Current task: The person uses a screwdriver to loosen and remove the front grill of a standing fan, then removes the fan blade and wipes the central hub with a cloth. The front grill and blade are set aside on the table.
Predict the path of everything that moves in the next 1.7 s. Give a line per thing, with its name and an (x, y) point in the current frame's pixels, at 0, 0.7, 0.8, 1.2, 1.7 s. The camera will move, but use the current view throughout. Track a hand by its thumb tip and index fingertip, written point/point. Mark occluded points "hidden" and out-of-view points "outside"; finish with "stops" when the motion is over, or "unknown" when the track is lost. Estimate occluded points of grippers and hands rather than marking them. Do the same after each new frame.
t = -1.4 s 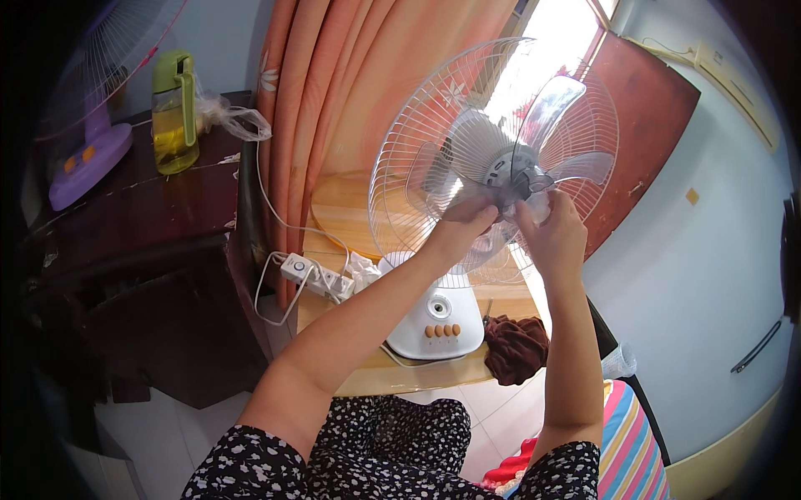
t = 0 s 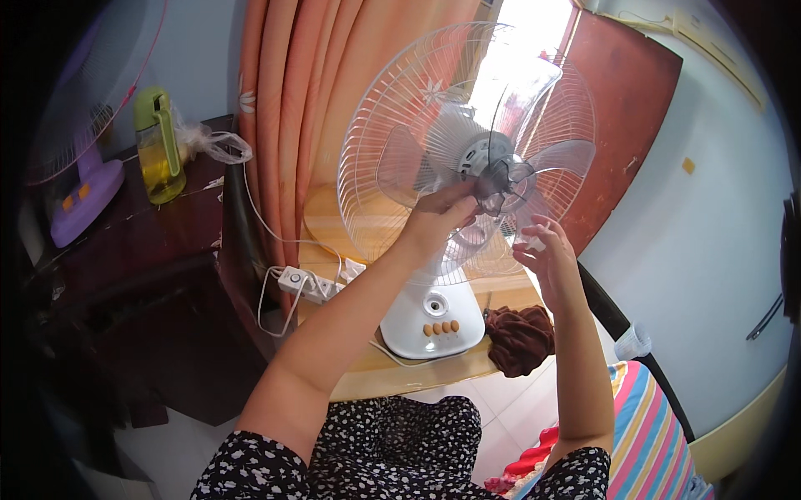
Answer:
translucent gray plastic fan blade: (503, 185) (525, 199) (551, 215) (523, 339) (531, 378)
left hand: (468, 199)/(474, 183) (487, 212)/(495, 195) (501, 230)/(507, 212) (481, 351)/(501, 337) (504, 389)/(526, 381)
right hand: (539, 227)/(533, 215) (518, 245)/(537, 225) (529, 257)/(549, 238) (543, 376)/(530, 343) (505, 420)/(507, 399)

